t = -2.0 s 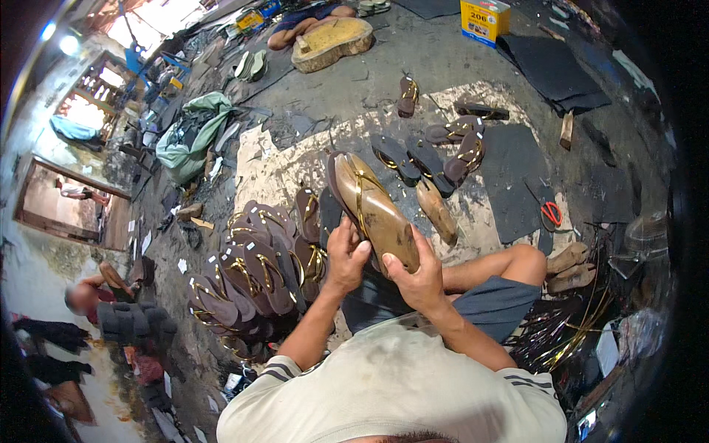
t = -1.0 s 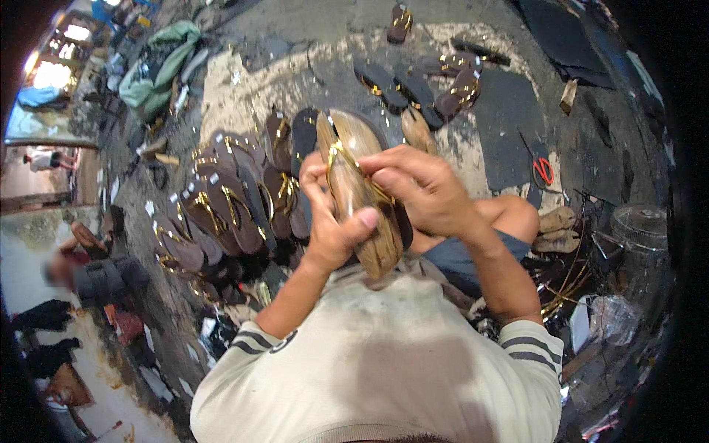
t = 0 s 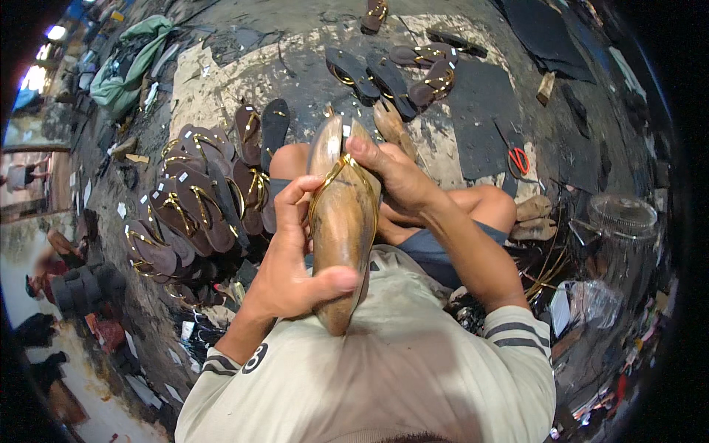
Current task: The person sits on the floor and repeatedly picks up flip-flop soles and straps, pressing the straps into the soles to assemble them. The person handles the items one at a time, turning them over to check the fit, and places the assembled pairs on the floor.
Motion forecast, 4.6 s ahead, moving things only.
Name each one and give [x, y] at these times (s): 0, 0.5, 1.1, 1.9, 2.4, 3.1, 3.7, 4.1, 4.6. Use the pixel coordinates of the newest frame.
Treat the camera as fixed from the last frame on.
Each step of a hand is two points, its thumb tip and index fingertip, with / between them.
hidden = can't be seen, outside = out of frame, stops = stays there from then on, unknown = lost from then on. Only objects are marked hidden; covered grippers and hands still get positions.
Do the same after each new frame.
brown flip-flop with gold straps: [343, 199] [323, 218] [323, 169] [337, 129] [335, 110] [335, 120] [335, 122] [334, 113] [332, 115]
wooden shoe last: [343, 221] [368, 236] [332, 189] hidden hidden hidden hidden [368, 119] [368, 120]
left hand: [357, 272]/[315, 175] [293, 253]/[333, 251] [274, 229]/[256, 148] [340, 188]/[316, 144] [335, 192]/[312, 178] [326, 186]/[317, 177] [328, 185]/[320, 168] [326, 172]/[315, 165] [326, 173]/[320, 164]
right hand: [356, 139]/[328, 158] [369, 137]/[330, 147] [371, 168]/[338, 166] [351, 179]/[361, 146] [342, 178]/[368, 136] [343, 177]/[359, 143] [346, 174]/[363, 140] [343, 173]/[370, 136] [344, 173]/[371, 134]

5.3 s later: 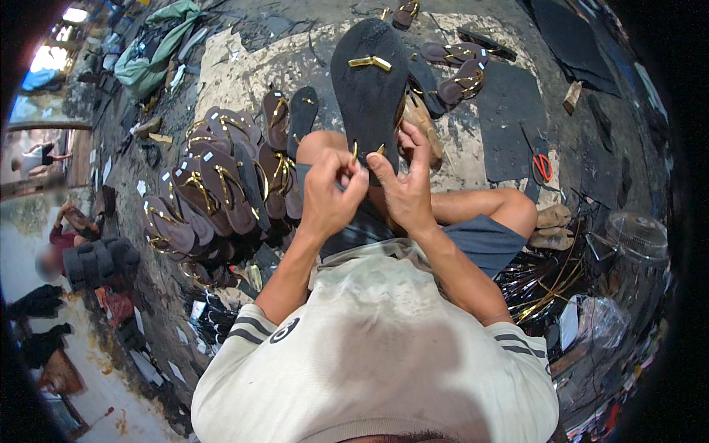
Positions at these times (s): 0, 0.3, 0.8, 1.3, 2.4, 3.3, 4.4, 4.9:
brown flip-flop with gold straps: [370, 97] [376, 102] [369, 109] [250, 134] hidden hidden hidden hidden
wooden shoe last: hidden hidden hidden [323, 151] [392, 133] stops
left hand: [361, 171]/[355, 170] [334, 160]/[326, 132] [373, 181]/[340, 123] [227, 136]/[258, 111] [222, 147]/[223, 136] [221, 142]/[211, 138] [227, 56]/[223, 59] [211, 103]/[216, 102]
right hand: [373, 157]/[402, 124] [381, 156]/[396, 129] [378, 168]/[392, 138] [347, 175]/[350, 151] [645, 251]/[644, 273] [637, 255]/[654, 278] [632, 290]/[647, 297] [637, 270]/[654, 286]

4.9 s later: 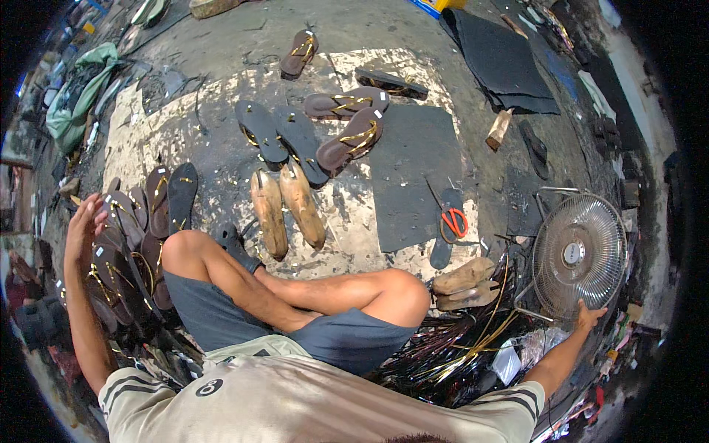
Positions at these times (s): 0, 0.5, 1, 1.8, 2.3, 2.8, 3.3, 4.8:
wooden shoe last: [268, 213] [268, 213] [268, 213] [268, 213] [268, 213] [268, 213] [266, 208] [171, 312]
brown flip-flop with gold straps: [351, 138] [351, 138] [351, 138] [355, 160] [217, 316] [217, 316] [164, 259] [180, 304]
left hand: [89, 205]/[97, 196] [85, 222]/[93, 210] [99, 218]/[105, 207] [201, 250]/[188, 224] [227, 300]/[226, 279] [219, 305]/[189, 256] [168, 277]/[170, 255] [183, 321]/[155, 277]
right hand: [581, 297]/[606, 306] [580, 286]/[601, 308] [568, 246]/[584, 260] [359, 197]/[347, 182] [231, 283]/[236, 257] [225, 292]/[224, 275] [259, 232]/[281, 207] [179, 333]/[168, 309]

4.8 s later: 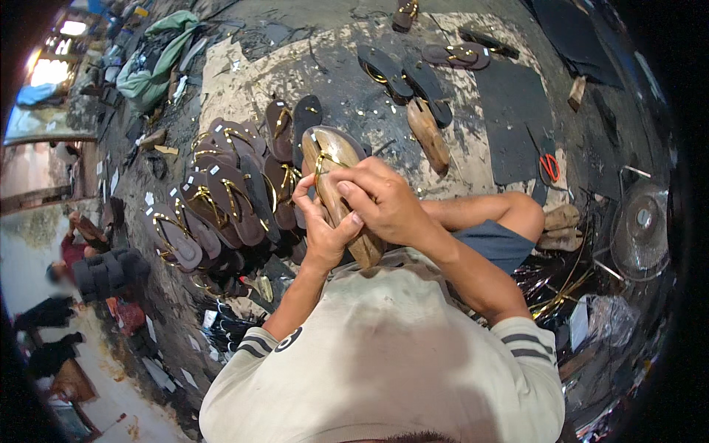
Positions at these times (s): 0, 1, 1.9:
wooden shoe last: [341, 194] [364, 213] [386, 226]
brown flip-flop with gold straps: [349, 188] [359, 211] [347, 213]
left hand: [352, 205]/[309, 173] [395, 269]/[343, 181] [339, 244]/[364, 236]
right hand: [347, 216]/[337, 192] [451, 165]/[406, 181] [399, 134]/[375, 143]

